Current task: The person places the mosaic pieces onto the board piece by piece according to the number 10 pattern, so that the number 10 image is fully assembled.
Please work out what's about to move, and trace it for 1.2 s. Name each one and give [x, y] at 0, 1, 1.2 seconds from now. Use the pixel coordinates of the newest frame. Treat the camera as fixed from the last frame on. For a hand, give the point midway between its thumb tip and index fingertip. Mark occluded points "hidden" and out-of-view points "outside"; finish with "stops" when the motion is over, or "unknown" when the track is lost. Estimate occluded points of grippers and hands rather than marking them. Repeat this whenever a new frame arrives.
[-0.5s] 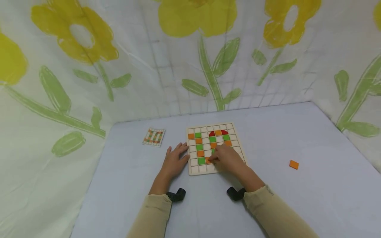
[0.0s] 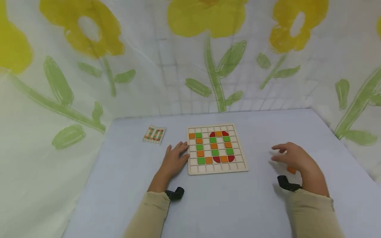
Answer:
orange square mosaic tile: [291, 170] [257, 155] hidden
right hand: [267, 154] [253, 156] unknown

